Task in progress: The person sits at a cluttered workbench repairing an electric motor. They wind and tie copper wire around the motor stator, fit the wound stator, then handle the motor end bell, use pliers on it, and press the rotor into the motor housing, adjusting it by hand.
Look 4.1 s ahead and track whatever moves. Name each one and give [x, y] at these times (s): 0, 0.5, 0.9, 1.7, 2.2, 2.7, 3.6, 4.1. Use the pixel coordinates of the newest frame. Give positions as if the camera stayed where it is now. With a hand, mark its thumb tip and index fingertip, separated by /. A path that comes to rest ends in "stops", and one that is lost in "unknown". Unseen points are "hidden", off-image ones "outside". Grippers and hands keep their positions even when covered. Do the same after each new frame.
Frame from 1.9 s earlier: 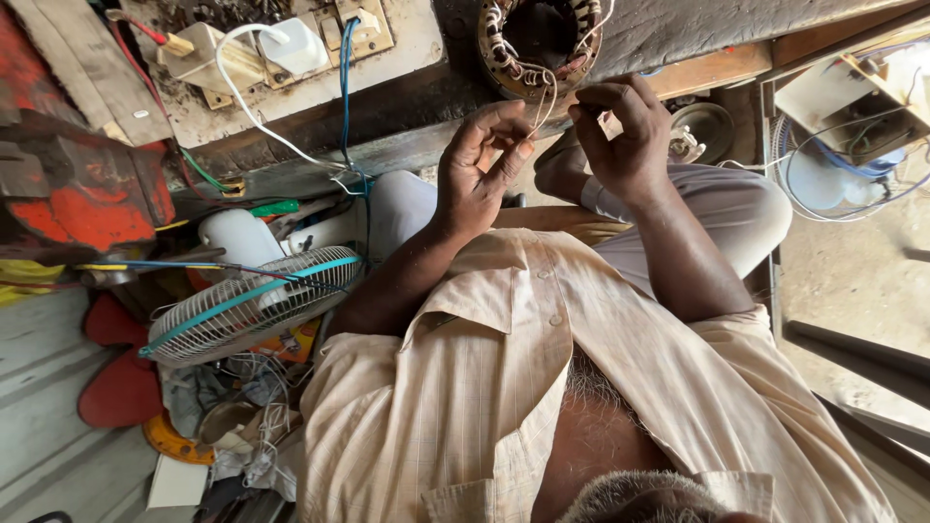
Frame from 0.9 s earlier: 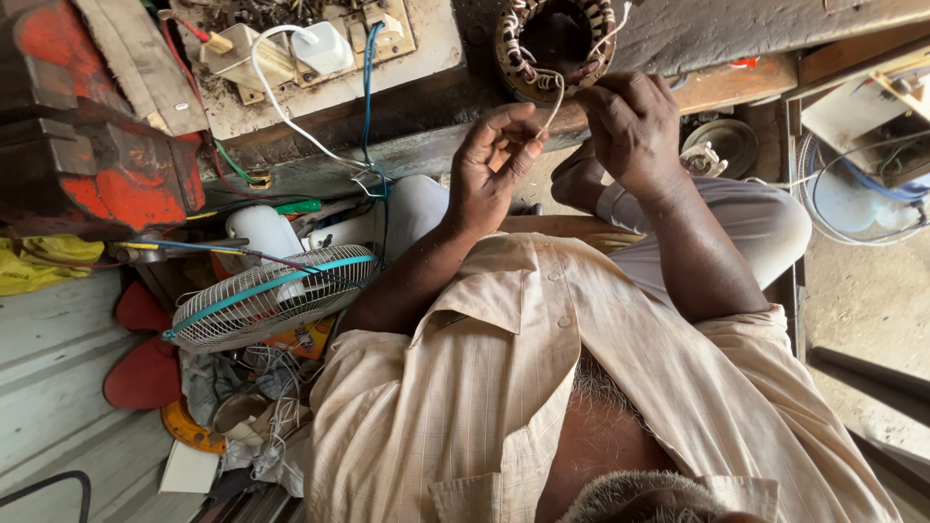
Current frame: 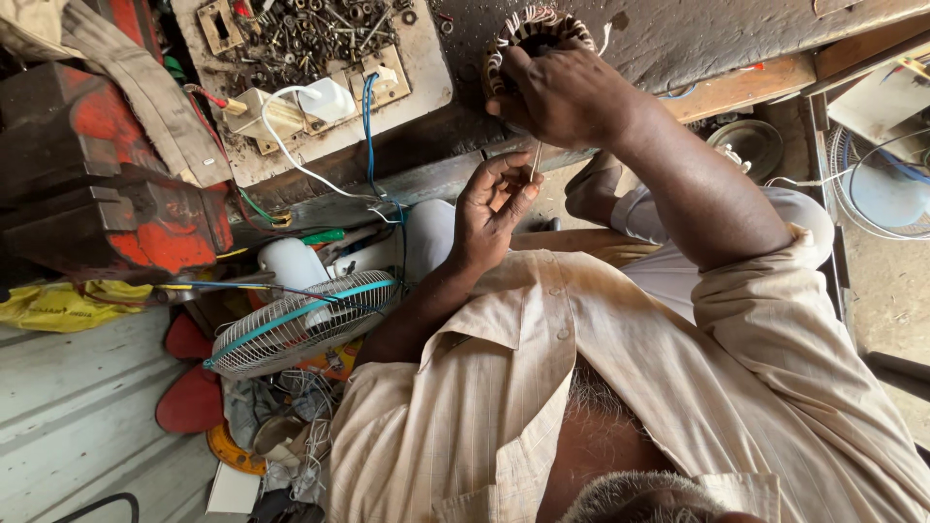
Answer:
white binding thread: [536, 157] [544, 147] [538, 136] [539, 140] [572, 145] [565, 143] [595, 179] [552, 131]
left hand: [534, 192]/[529, 157] [532, 186]/[525, 150] [519, 173]/[510, 138] [529, 173]/[524, 139] [545, 163]/[518, 111] [545, 138]/[542, 93] [565, 153]/[572, 133] [596, 206]/[596, 164]
right hand: [493, 108]/[526, 78] [525, 111]/[528, 86] [560, 106]/[556, 91] [582, 164]/[591, 142] [661, 152]/[641, 173] [609, 156]/[589, 161] [650, 239]/[645, 240] [654, 168]/[647, 183]

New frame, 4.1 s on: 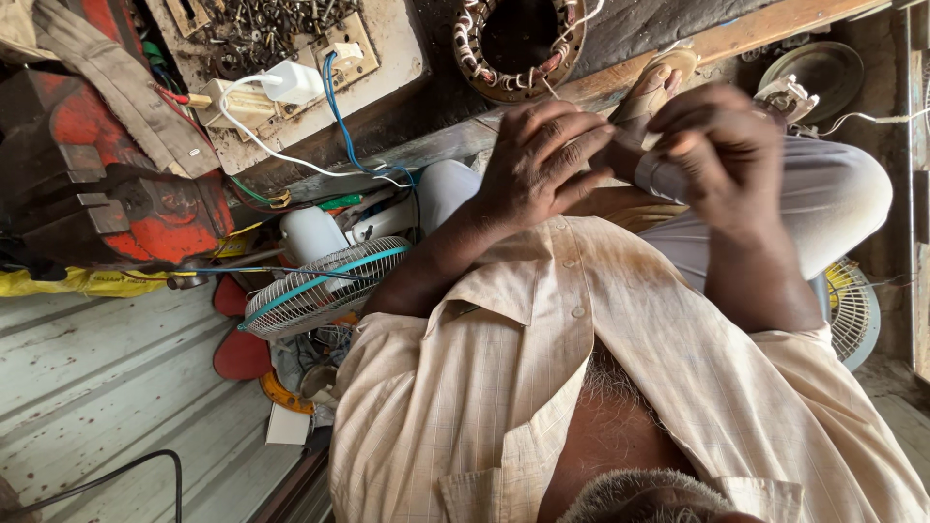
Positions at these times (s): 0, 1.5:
white binding thread: [555, 93] [536, 104]
left hand: [609, 176]/[607, 129] [579, 181]/[580, 167]
right hand: [670, 136]/[666, 151] [656, 161]/[656, 146]

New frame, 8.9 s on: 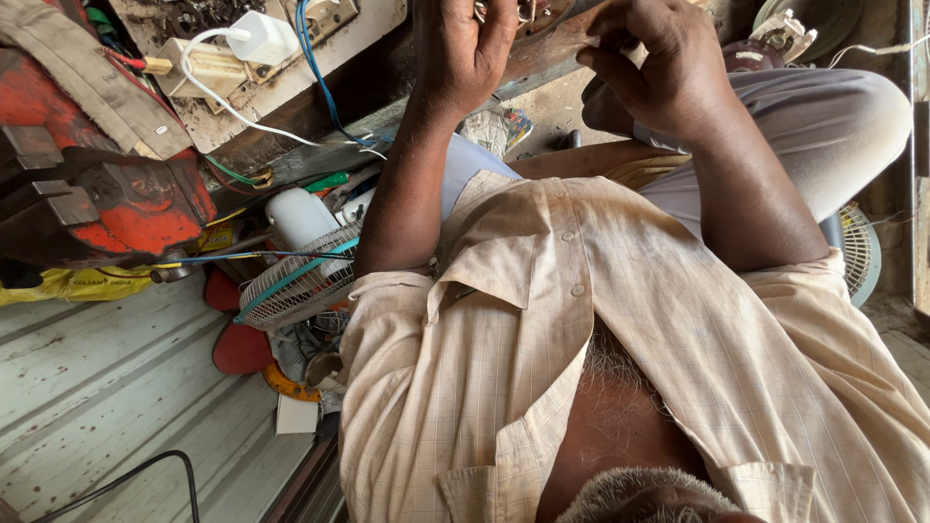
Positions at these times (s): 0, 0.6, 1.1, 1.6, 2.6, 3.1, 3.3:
white binding thread: hidden [534, 8] [568, 26] [608, 25] [559, 26] stops
right hand: [587, 57]/[602, 49] [548, 19]/[557, 4] [606, 47]/[625, 55] [677, 48]/[689, 57] [617, 127]/[646, 111] [581, 144]/[601, 110] [606, 105]/[632, 47]

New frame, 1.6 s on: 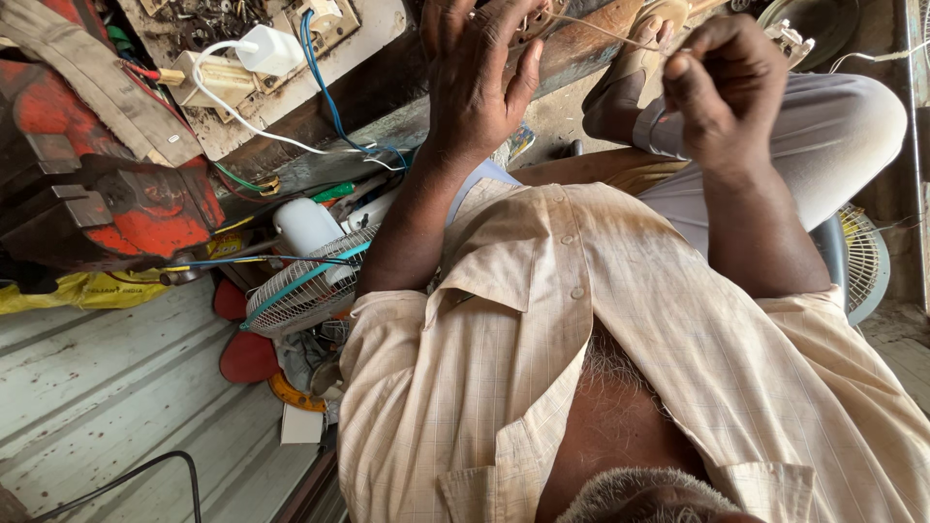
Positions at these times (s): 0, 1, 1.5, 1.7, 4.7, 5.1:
wound motor stator ring: [526, 17] [526, 17] [526, 17] [526, 17] outside outside
white binding thread: [603, 30] [554, 31] [554, 31] [554, 31] hidden hidden
left hand: [542, 43]/outside [615, 177]/[617, 128] [602, 140]/[601, 129] [540, 75]/[535, 67] [551, 45]/[542, 39] [532, 46]/[525, 34]
right hand: [676, 55]/[688, 64] [617, 133]/[646, 117] [582, 149]/[601, 116] [606, 111]/[630, 54] unknown

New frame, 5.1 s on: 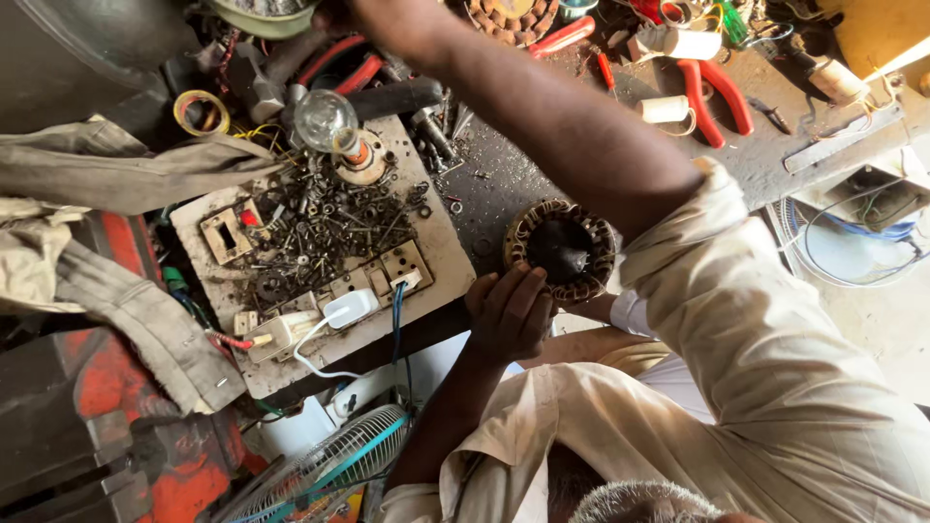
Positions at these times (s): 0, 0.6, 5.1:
red-handled cutting pliers: [343, 64] [700, 154] hidden
left hand: [548, 300]/[543, 295] [566, 297]/[554, 289] [449, 222]/[431, 196]
right hand: outside/[313, 13] [673, 132]/[654, 103] [667, 153]/[666, 173]

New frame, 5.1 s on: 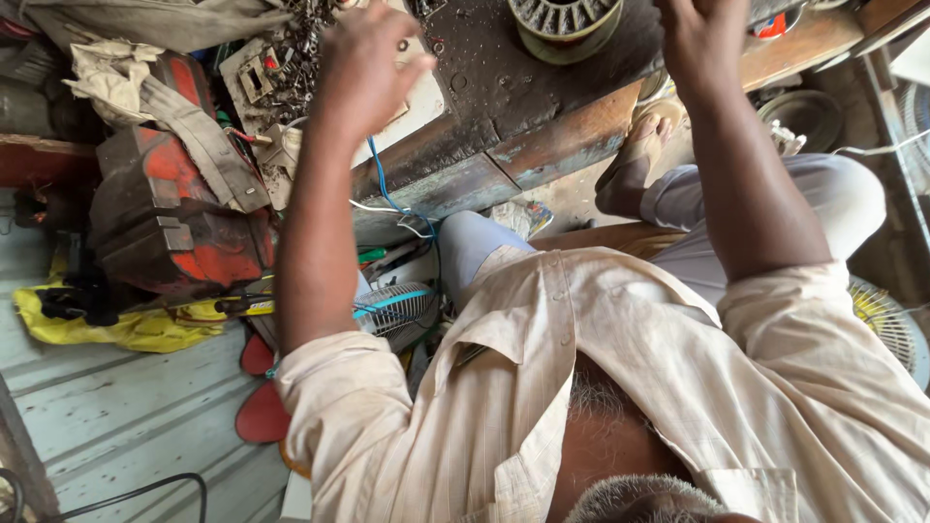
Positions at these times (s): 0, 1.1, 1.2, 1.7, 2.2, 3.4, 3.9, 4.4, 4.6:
length of thin copper wire: hidden [748, 234] [782, 224] [839, 212] [606, 166] [678, 48] [648, 49] [638, 60] hidden
left hand: [430, 70]/[413, 43] [596, 140]/[602, 108] [600, 130]/[601, 98] [634, 78]/[644, 41] [601, 69]/[597, 60] [690, 6]/[695, 20] unknown
right hand: outside/[666, 4] [666, 233]/[648, 221] [711, 216]/[692, 200] [778, 219]/[751, 199] [632, 202]/[616, 204] [666, 67]/[679, 36] outside [641, 57]/[658, 37] [599, 92]/[615, 61]

